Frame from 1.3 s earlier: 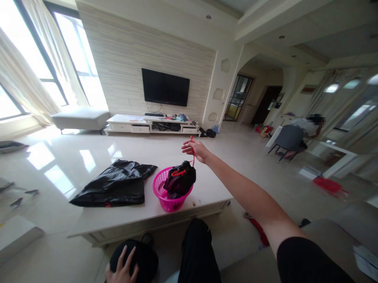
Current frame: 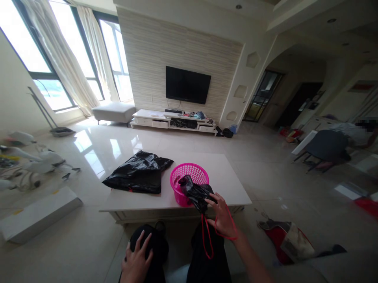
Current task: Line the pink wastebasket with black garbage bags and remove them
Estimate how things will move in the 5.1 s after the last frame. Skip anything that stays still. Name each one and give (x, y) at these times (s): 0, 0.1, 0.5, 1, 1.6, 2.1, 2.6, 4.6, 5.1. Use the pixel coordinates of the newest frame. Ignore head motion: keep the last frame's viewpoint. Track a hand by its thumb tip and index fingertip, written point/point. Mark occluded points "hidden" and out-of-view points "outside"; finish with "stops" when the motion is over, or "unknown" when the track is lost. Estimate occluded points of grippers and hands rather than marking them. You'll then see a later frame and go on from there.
black garbage bag with red drawstring: (197, 193) (198, 194) (198, 197) (199, 198) (195, 193) (196, 184) (197, 160) (241, 150) (240, 171)
left hand: (148, 249)/(150, 234) (148, 249)/(150, 233) (148, 249)/(150, 234) (197, 249)/(187, 229) (197, 219)/(196, 226) (174, 216)/(176, 212) outside/(140, 263) unknown
right hand: (210, 217)/(204, 201) (211, 217)/(209, 204) (209, 222)/(207, 220) (203, 250)/(199, 241) (223, 226)/(220, 219) (200, 170)/(199, 168) (205, 103)/(204, 101) (262, 117)/(270, 113) (266, 147)/(272, 150)

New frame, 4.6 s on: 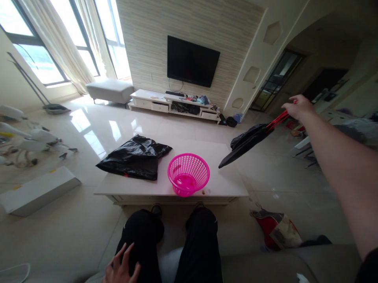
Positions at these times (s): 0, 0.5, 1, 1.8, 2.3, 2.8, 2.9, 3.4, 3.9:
black garbage bag with red drawstring: (245, 142) (241, 164) (230, 187) stops
black garbage bag with red drawstring: (135, 157) (135, 157) (135, 157) (135, 157) (136, 156) (125, 174) (118, 183) (26, 280) (128, 259)
right hand: (280, 105)/(290, 101) (278, 142)/(283, 145) unknown

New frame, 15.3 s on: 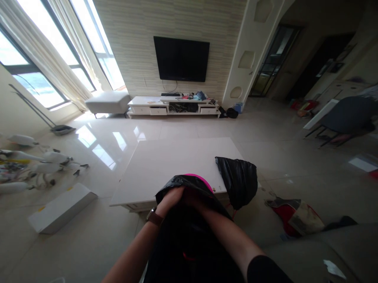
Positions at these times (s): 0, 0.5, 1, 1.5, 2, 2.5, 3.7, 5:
pink plastic wastebasket: (189, 200) (189, 200) (189, 200) (189, 200) (189, 200) (189, 200) (189, 200) (189, 209)
black garbage bag with red drawstring: hidden (190, 204) (191, 210) (187, 199) (186, 193) (186, 198) (189, 205) (189, 203)

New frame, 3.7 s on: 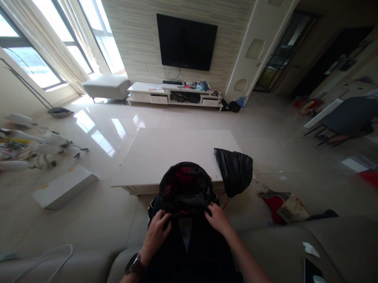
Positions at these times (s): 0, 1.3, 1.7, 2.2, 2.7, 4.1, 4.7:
pink plastic wastebasket: (186, 193) (186, 191) (186, 191) (185, 188) (185, 187) (184, 190) (185, 182)
black garbage bag with red drawstring: (186, 189) (186, 188) (186, 188) (185, 185) (184, 184) (184, 187) (184, 179)
left hand: (171, 220)/(174, 216) (174, 211)/(168, 209) (171, 210)/(167, 206) (173, 203)/(167, 202) (172, 202)/(168, 200) (172, 204)/(168, 201) (164, 200)/(160, 197)
right hand: (206, 211)/(202, 209) (202, 210)/(203, 200) (202, 209)/(203, 204) (203, 207)/(207, 203) (202, 208)/(195, 202) (206, 203)/(206, 195) (217, 190)/(212, 190)

